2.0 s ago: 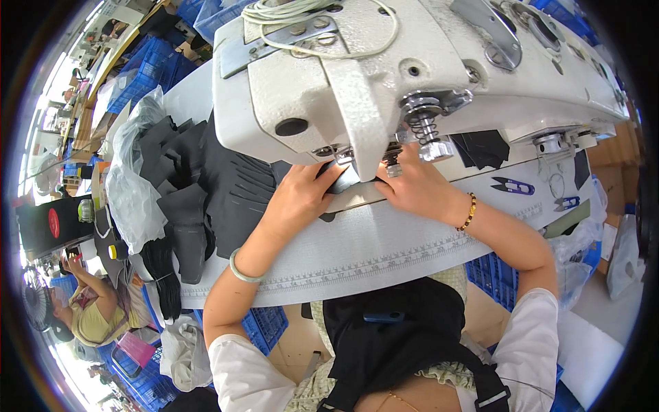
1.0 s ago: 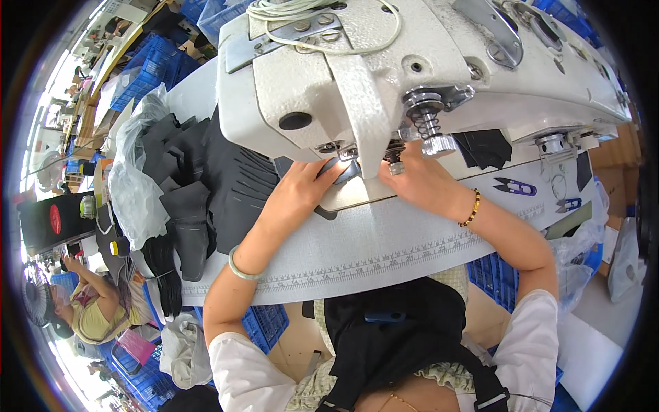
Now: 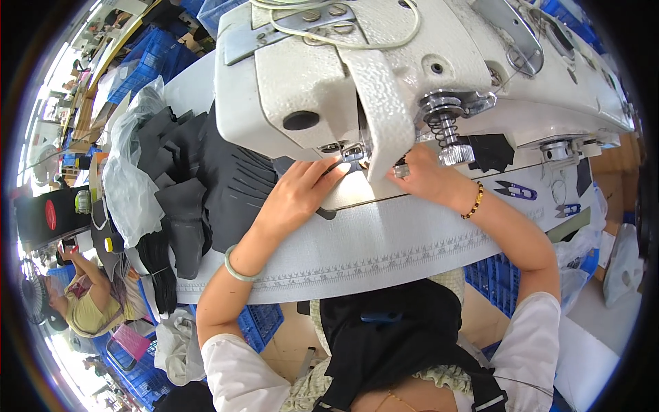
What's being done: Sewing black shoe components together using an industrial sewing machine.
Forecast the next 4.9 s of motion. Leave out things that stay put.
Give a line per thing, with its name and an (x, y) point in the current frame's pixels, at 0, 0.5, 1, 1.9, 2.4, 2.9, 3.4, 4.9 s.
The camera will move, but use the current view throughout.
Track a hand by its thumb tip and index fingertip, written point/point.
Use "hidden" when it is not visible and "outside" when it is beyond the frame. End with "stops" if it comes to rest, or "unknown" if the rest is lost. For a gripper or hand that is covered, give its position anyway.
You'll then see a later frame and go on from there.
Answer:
joined black shoe panel: (342, 165) (277, 148) (275, 147) (272, 145) (316, 148) (295, 123) (285, 164) (297, 194)
purple thread snips: (517, 192) (517, 192) (517, 192) (517, 192) (517, 192) (517, 192) (517, 192) (504, 200)
left hand: (331, 184)/(340, 166) (319, 165)/(333, 150) (313, 163)/(315, 161) (312, 156)/(317, 149) (312, 108)/(309, 100) (308, 72)/(301, 68) (287, 108)/(279, 107) (289, 181)/(290, 183)
right hand: (385, 172)/(392, 172) (386, 160)/(398, 162) (386, 158)/(400, 159) (388, 156)/(395, 157) (394, 149)/(418, 145) (416, 133)/(426, 143) (398, 123)/(412, 129) (505, 199)/(506, 189)

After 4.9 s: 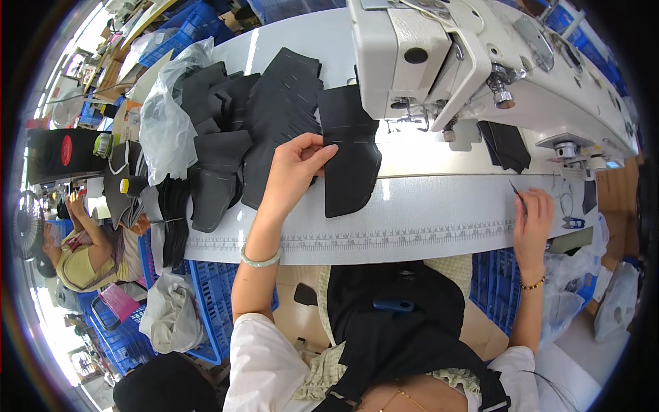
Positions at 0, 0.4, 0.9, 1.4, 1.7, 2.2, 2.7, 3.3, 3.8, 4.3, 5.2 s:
joined black shoe panel: (349, 149) (345, 149) (313, 173) (402, 219) (399, 218) (387, 226) (220, 163) (216, 183) stops
purple thread snips: (520, 198) (396, 143) (443, 174) (516, 192) stops
large black shoe piece: hidden hidden hidden hidden (277, 180) (277, 180) (277, 180) (286, 176) (337, 186) (358, 160) (355, 157)
small black shoe piece: (507, 145) (507, 145) (507, 145) (507, 145) (507, 145) (507, 145) (507, 145) (498, 134) (463, 154) (424, 161) (415, 166)
left hand: (333, 146)/(332, 149) (329, 146)/(328, 149) (296, 158)/(293, 167) (389, 204)/(388, 191) (388, 193)/(386, 187) (390, 205)/(387, 198) (239, 185)/(226, 170) (297, 194)/(270, 167) (336, 213)/(339, 166) (375, 178)/(386, 152) (366, 195)/(385, 155)
right hand: (520, 199)/(521, 190) (398, 155)/(408, 136) (441, 185)/(448, 173) (409, 204)/(407, 190) (406, 188)/(403, 185) (414, 181)/(408, 173) (416, 170)/(411, 156) (495, 137)/(506, 130) (455, 174)/(462, 152) (422, 195)/(423, 157) (428, 185)/(416, 162)

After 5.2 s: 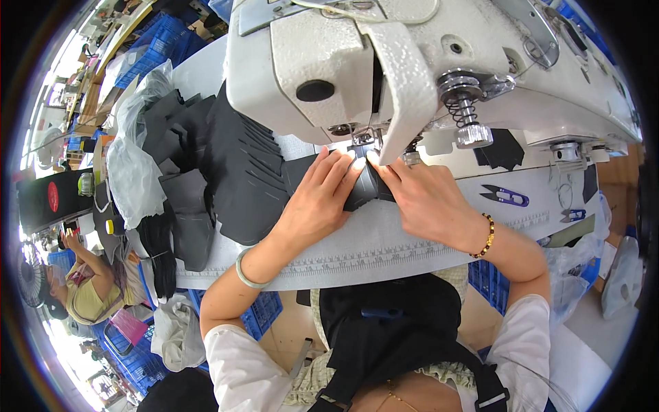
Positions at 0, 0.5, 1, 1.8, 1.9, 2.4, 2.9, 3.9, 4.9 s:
large black shoe piece: (319, 177) (317, 177) (315, 167) (317, 166) (317, 166) (319, 167) (316, 165) (312, 160) (305, 151)
small black shoe piece: (385, 182) (381, 182) (381, 173) (381, 174) (381, 175) (381, 176) (378, 173) (374, 172) (367, 164)
left hand: (341, 210)/(355, 168) (340, 196)/(357, 164) (337, 189)/(356, 151) (334, 190)/(354, 156) (335, 190)/(353, 156) (336, 196)/(355, 156) (334, 194)/(359, 157) (335, 183)/(355, 160) (332, 171)/(350, 154)
right hand: (406, 195)/(390, 171) (404, 193)/(398, 182) (402, 181)/(394, 170) (402, 182)/(391, 166) (402, 182)/(392, 166) (397, 182)/(393, 172) (395, 179)/(385, 164) (395, 180)/(385, 166) (393, 171)/(388, 164)

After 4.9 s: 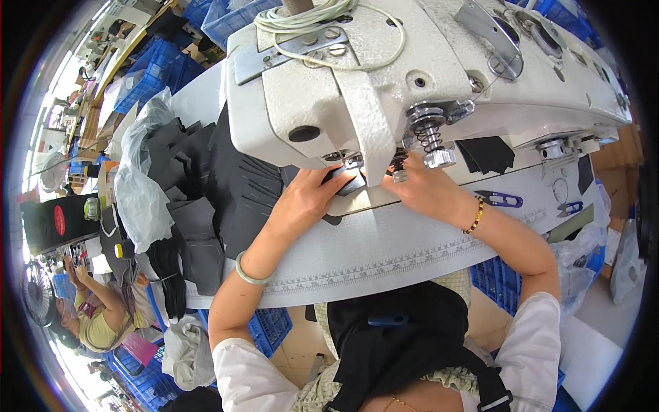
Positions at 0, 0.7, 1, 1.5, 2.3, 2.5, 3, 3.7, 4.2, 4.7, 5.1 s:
large black shoe piece: (304, 173) (297, 174) (296, 176) (291, 172) (289, 169) (290, 171) (290, 169) (288, 153) (287, 142) (309, 149) (224, 171)
small black shoe piece: (362, 181) hidden hidden hidden hidden hidden hidden hidden hidden (332, 153) (259, 128)
left hand: (331, 190)/(346, 173) (336, 198)/(345, 181) (338, 196)/(345, 179) (334, 191)/(345, 177) (330, 190)/(344, 174) (332, 191)/(344, 175) (332, 189)/(344, 173) (319, 179)/(335, 164) (324, 170)/(332, 157) (327, 110)/(321, 99) (217, 151)/(215, 153)
right hand: (388, 185)/(383, 179) (397, 181)/(394, 178) (394, 182)/(398, 181) (393, 174)/(394, 173) (392, 173)/(385, 168) (394, 175)/(392, 173) (392, 175)/(396, 174) (394, 161)/(395, 156) (398, 161)/(407, 162) (399, 156)/(410, 155) (413, 136)/(426, 143)

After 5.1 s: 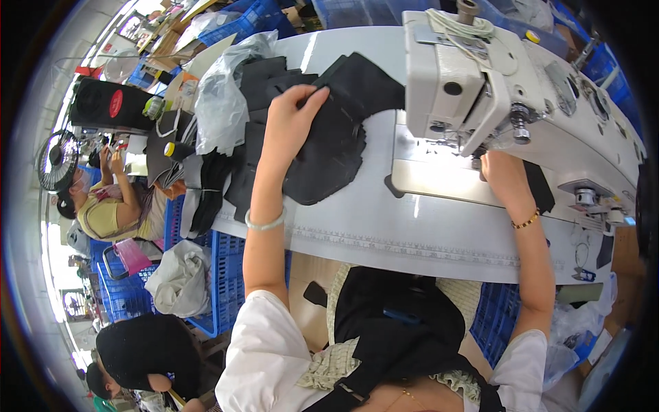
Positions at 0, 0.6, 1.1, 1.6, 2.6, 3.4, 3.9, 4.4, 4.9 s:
large black shoe piece: (332, 108) (366, 220) (333, 233) (260, 169) (262, 157) (250, 185) stops
small black shoe piece: (377, 89) (430, 216) (385, 198) (244, 135) (265, 121) (261, 135) stops
large black shoe piece: hidden (319, 175) (319, 175) (319, 175) (319, 175) (319, 175) (327, 170) (387, 169) (390, 166)
small black shoe piece: (540, 186) (540, 186) (540, 186) (540, 186) (540, 186) (487, 189) (463, 194) (451, 190) (447, 183)
left hand: (327, 93)/(319, 96) (385, 198)/(381, 191) (346, 204)/(345, 191) (282, 176)/(240, 152) (276, 161)/(257, 142) (310, 198)/(297, 174) (337, 185)/(336, 152) (400, 188)/(427, 172) (400, 206)/(424, 173)
right hand: (481, 155)/(488, 166) (414, 190)/(407, 191) (422, 186)/(405, 190) (411, 209)/(403, 206) (462, 211)/(462, 206) (479, 199)/(493, 180) (460, 219)/(471, 180) (458, 201)/(448, 175) (442, 209)/(442, 176)

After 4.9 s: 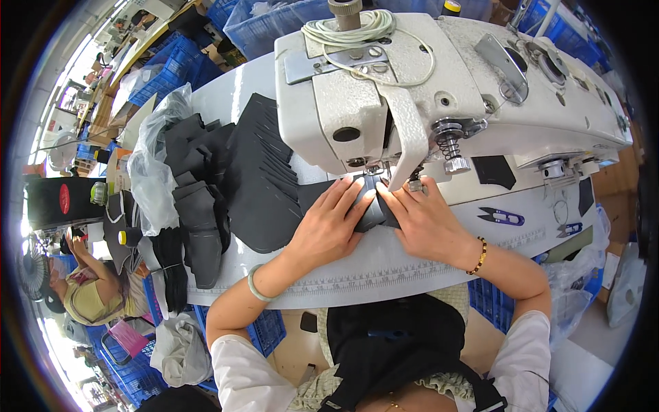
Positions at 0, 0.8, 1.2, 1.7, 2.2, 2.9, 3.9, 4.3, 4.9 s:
large black shoe piece: (329, 200) (331, 200) (328, 195) (327, 195) (324, 189) (324, 184) (317, 179) (307, 172) (305, 177)
small black shoe piece: (391, 204) (391, 206) (389, 201) (387, 201) (387, 198) (383, 191) (380, 187) (379, 181) hidden
left hand: (353, 234)/(368, 195) (347, 228)/(366, 191) (341, 221)/(370, 184) (345, 218)/(363, 187) (346, 213)/(364, 182) (345, 203)/(361, 183) (345, 202)/(360, 185) (344, 198)/(360, 184) (350, 197)/(357, 180)
right hand: (398, 224)/(387, 192) (400, 215)/(389, 188) (399, 210)/(395, 195) (396, 207)/(385, 188) (397, 205)/(388, 187) (396, 198)/(391, 190) (398, 196)/(393, 190) (391, 191)/(386, 170) (396, 191)/(391, 189)

